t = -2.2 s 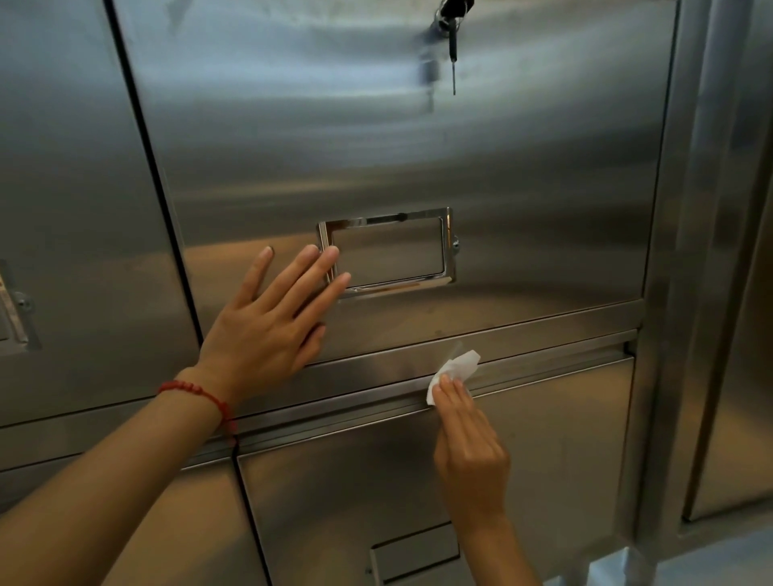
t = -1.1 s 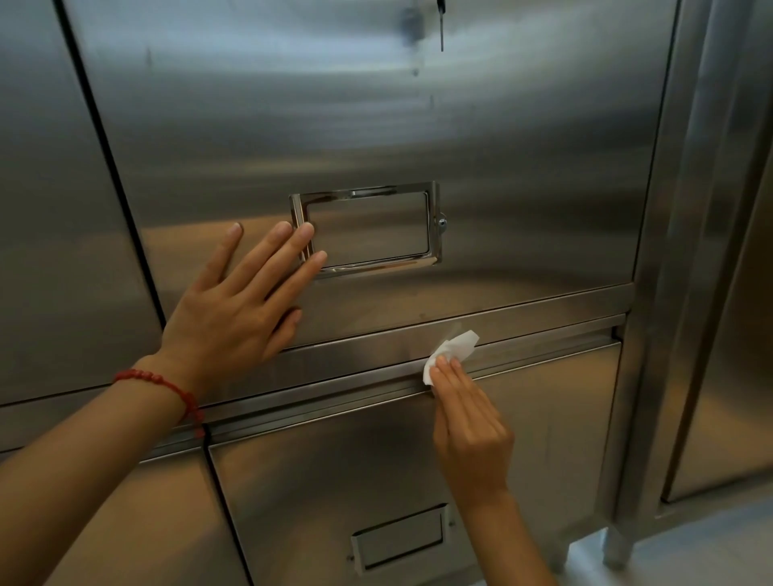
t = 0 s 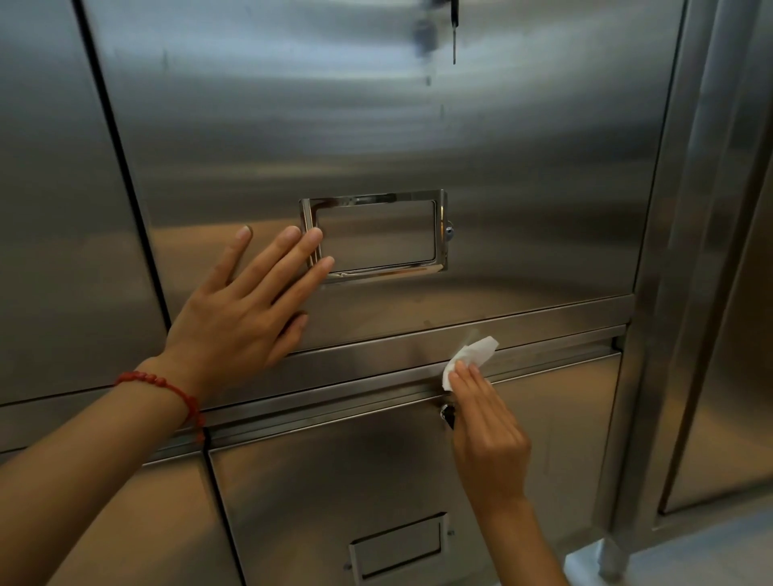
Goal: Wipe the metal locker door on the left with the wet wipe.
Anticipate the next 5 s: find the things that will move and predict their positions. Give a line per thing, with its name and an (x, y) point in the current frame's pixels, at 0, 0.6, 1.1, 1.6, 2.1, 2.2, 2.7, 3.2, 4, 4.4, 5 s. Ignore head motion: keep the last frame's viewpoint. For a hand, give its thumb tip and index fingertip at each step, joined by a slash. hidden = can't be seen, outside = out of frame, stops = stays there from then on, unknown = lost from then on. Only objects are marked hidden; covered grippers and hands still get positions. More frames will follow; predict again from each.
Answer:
white wet wipe: (469, 360) (472, 362) (480, 361) (493, 357) (520, 351) (511, 353) (515, 352) (536, 348) (542, 346) (564, 341) (557, 344)
right hand: (456, 392)/(458, 370) (453, 398)/(460, 373) (463, 396)/(466, 372) (476, 392)/(479, 368) (500, 384)/(504, 362) (490, 386)/(495, 364) (497, 384)/(499, 363) (519, 378)/(522, 358) (525, 396)/(527, 361) (539, 383)/(548, 355) (530, 391)/(540, 356)

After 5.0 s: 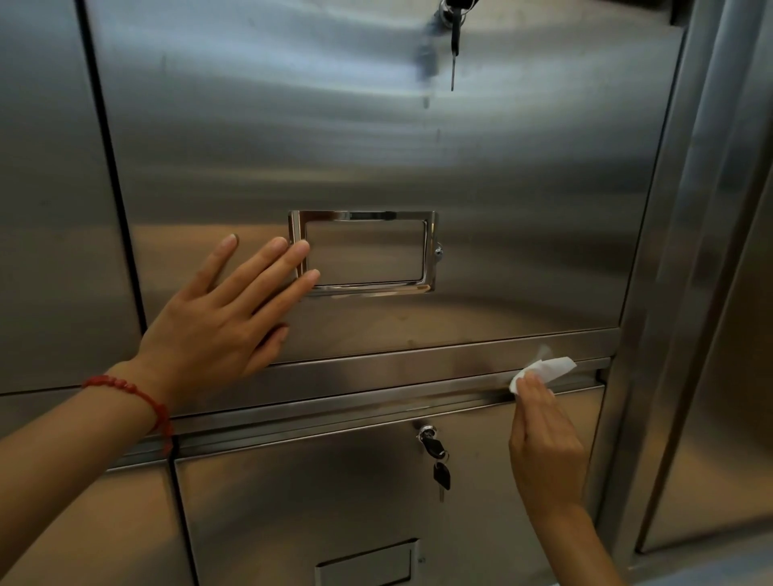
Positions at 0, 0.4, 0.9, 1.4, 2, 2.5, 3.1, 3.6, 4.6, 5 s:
white wet wipe: (541, 372) (547, 371) (557, 369) (574, 367) (565, 368) (579, 365) (586, 365) (589, 367) (600, 368) (567, 374)
right hand: (512, 419)/(523, 384) (525, 423)/(530, 383) (534, 411)/(542, 377) (553, 400)/(558, 374) (546, 407)/(551, 377) (559, 389)/(565, 372) (573, 386)/(569, 372) (581, 387)/(574, 375) (582, 386)/(581, 374) (549, 392)/(548, 381)

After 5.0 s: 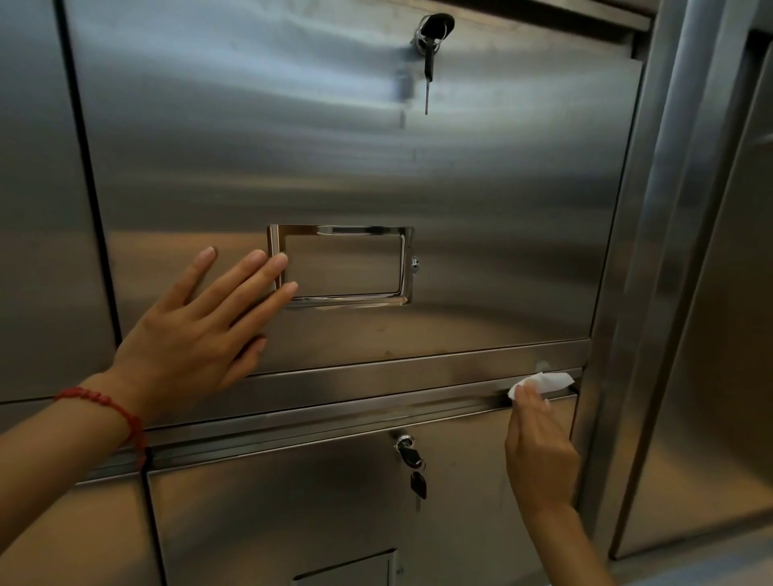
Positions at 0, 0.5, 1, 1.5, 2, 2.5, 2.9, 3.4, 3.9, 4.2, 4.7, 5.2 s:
white wet wipe: (540, 384) (490, 388) (470, 388) (439, 390) (375, 398) (338, 404) (402, 396) (363, 401) (385, 398) (443, 390) (488, 384) (464, 390)
right hand: (522, 401)/(522, 391) (474, 412)/(474, 395) (448, 416)/(452, 399) (413, 424)/(421, 401) (351, 431)/(353, 408) (321, 437)/(318, 417) (383, 426)/(387, 405) (336, 437)/(340, 414) (371, 427)/(370, 408) (418, 424)/(425, 400) (463, 424)/(470, 394) (456, 453)/(452, 415)

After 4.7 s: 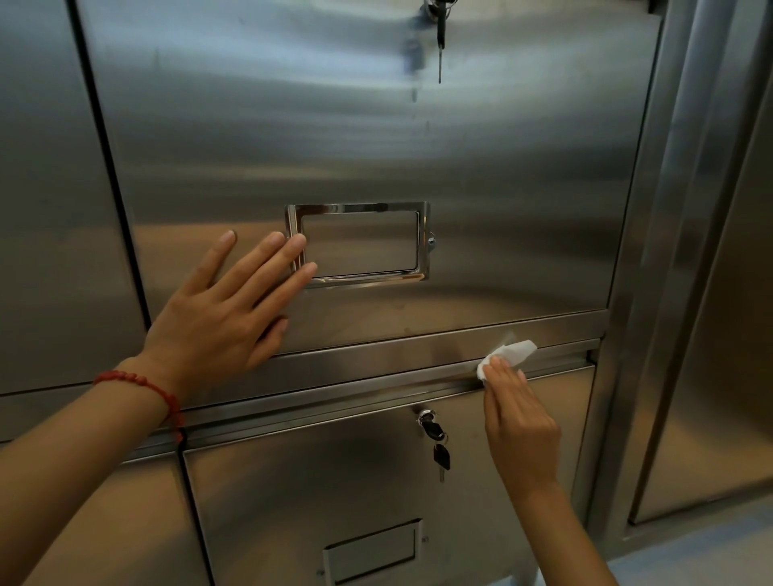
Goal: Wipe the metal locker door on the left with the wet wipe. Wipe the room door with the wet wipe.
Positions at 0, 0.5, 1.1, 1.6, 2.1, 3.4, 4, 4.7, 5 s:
white wet wipe: (506, 358) (483, 364) (510, 377) (574, 412) (659, 471) outside hidden hidden hidden
left hand: (288, 303)/(307, 249) (291, 306)/(305, 252) (425, 410)/(437, 354) (519, 463)/(518, 408) (610, 504)/(608, 446) outside unknown
right hand: (482, 397)/(489, 367) (477, 425)/(473, 387) (507, 442)/(505, 401) (569, 477)/(570, 434) (655, 544)/(656, 497) outside unknown

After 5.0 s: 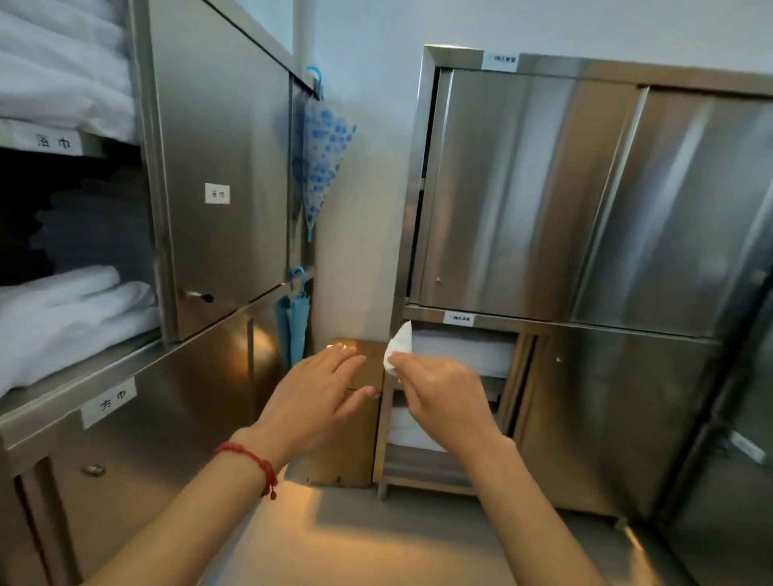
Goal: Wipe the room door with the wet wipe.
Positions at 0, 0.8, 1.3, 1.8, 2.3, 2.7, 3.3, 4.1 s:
white wet wipe: (399, 347) (623, 364) outside outside hidden hidden hidden hidden
left hand: (376, 381)/(373, 340) (591, 383)/(603, 349) outside outside unknown
right hand: (403, 380)/(394, 366) (622, 407)/(611, 387) outside outside unknown

